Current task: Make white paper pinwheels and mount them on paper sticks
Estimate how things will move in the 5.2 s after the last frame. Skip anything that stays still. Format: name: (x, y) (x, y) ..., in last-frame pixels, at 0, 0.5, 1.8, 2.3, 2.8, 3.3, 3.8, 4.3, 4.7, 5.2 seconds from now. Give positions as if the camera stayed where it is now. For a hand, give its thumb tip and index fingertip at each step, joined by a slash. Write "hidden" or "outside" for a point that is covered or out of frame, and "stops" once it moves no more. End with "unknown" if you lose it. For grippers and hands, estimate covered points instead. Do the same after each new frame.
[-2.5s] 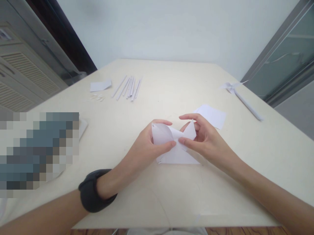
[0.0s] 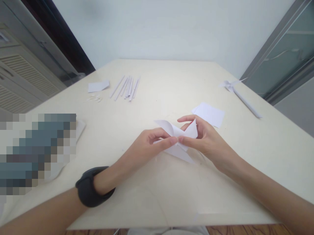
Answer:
left hand: (175, 136)/(177, 145) (168, 125)/(179, 139) (158, 119)/(186, 130) (173, 131)/(184, 135) (165, 125)/(183, 131) (171, 129)/(184, 141) (178, 139)/(184, 135) (178, 140)/(180, 141) (167, 131)/(181, 141) (176, 138)/(185, 141)

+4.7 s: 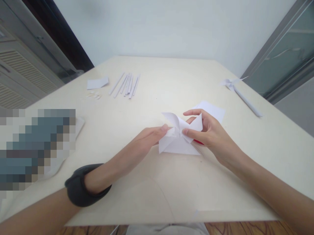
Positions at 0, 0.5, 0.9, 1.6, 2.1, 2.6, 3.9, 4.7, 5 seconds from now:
white paper pinwheel: (180, 134) (180, 134) (181, 136) (180, 137) (178, 138) (177, 138) (177, 138) (176, 138) (177, 142)
left hand: (168, 128)/(182, 138) (177, 135)/(187, 138) (181, 137)/(187, 134) (181, 140)/(179, 141) (179, 140)/(183, 134) (178, 135)/(183, 138) (178, 136)/(179, 142) (177, 135)/(180, 135) (178, 140)/(183, 136)
right hand: (184, 130)/(185, 116) (184, 132)/(185, 117) (184, 134)/(184, 119) (183, 136)/(182, 120) (182, 138)/(182, 121) (181, 137)/(181, 122) (181, 137)/(181, 121) (180, 136)/(181, 118) (180, 139)/(180, 118)

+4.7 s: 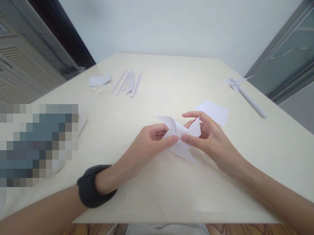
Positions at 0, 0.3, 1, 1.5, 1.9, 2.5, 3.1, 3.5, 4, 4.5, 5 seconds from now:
white paper pinwheel: (180, 138) (180, 142) (176, 137) (174, 133) (173, 129) (174, 128) (176, 129) (176, 130) stops
left hand: (181, 135)/(184, 135) (181, 140)/(186, 136) (175, 135)/(177, 136) (173, 131)/(172, 135) (173, 129)/(173, 131) (175, 131)/(176, 130) (175, 133)/(177, 131) (176, 134)/(178, 131) (176, 134)/(180, 130) (175, 131)/(176, 128) (174, 132)/(176, 133)
right hand: (183, 136)/(185, 118) (183, 139)/(184, 118) (181, 143)/(193, 104) (174, 159)/(172, 159) (179, 149)/(179, 152) (182, 137)/(184, 142) (183, 138)/(188, 143) (181, 135)/(185, 143) (182, 136)/(188, 143) (185, 126)/(187, 135) (205, 109)/(201, 112)

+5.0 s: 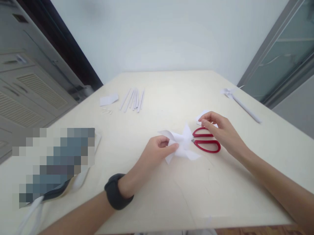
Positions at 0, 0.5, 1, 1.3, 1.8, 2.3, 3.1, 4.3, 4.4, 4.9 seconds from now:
white paper pinwheel: (181, 144) (177, 143) (149, 120) (161, 124) (186, 166) (187, 167) (187, 170) stops
small white-tipped pin: hidden hidden hidden hidden (189, 154) (189, 159) (189, 163) (190, 163) (189, 163) (189, 168)
left hand: (180, 144)/(182, 144) (176, 141)/(180, 141) (145, 116)/(148, 116) (158, 121)/(162, 122) (186, 163)/(188, 164) (186, 164)/(187, 168) (187, 169)/(189, 166) (187, 169)/(189, 168) stops
right hand: (205, 121)/(201, 123) (152, 104)/(151, 102) unknown

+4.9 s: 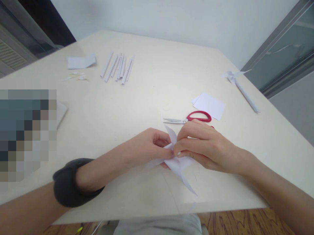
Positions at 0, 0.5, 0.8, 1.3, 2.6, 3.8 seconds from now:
white paper pinwheel: (176, 159) (176, 156) (175, 156) (179, 134) (174, 131) (173, 132)
small white-tipped pin: (179, 154) (178, 154) hidden hidden (180, 132) hidden
left hand: (177, 156)/(181, 157) (177, 153)/(175, 156) (175, 151)/(178, 154) (174, 126)/(183, 137) (171, 132)/(174, 135) (172, 135)/(175, 136)
right hand: (184, 148)/(177, 155) (185, 147)/(179, 150) (182, 153)/(178, 154) (190, 136)/(187, 137) (184, 132)/(187, 135) (183, 135)/(180, 139)

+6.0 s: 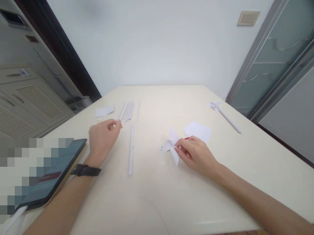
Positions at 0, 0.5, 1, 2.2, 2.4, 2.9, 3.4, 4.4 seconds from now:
white paper pinwheel: (173, 146) (175, 146) (179, 145) (178, 147) (179, 146) (178, 145) (178, 145) (173, 142)
rolled white paper stick: (132, 150) (129, 167) (139, 175) (135, 181) (136, 181) (139, 181) (140, 182) (149, 183)
left hand: (120, 124)/(119, 129) (151, 145)/(147, 148) (165, 159)/(160, 156) (164, 155)/(165, 166) (164, 157)/(166, 164) (163, 155)/(153, 170) (166, 156)/(156, 170) (164, 156)/(163, 173)
right hand: (178, 148)/(177, 150) (179, 145)/(178, 149) (182, 142)/(182, 148) (180, 145)/(180, 151) (180, 145)/(180, 150) (180, 144)/(180, 150) (182, 145)/(181, 150) (179, 146)/(191, 158)

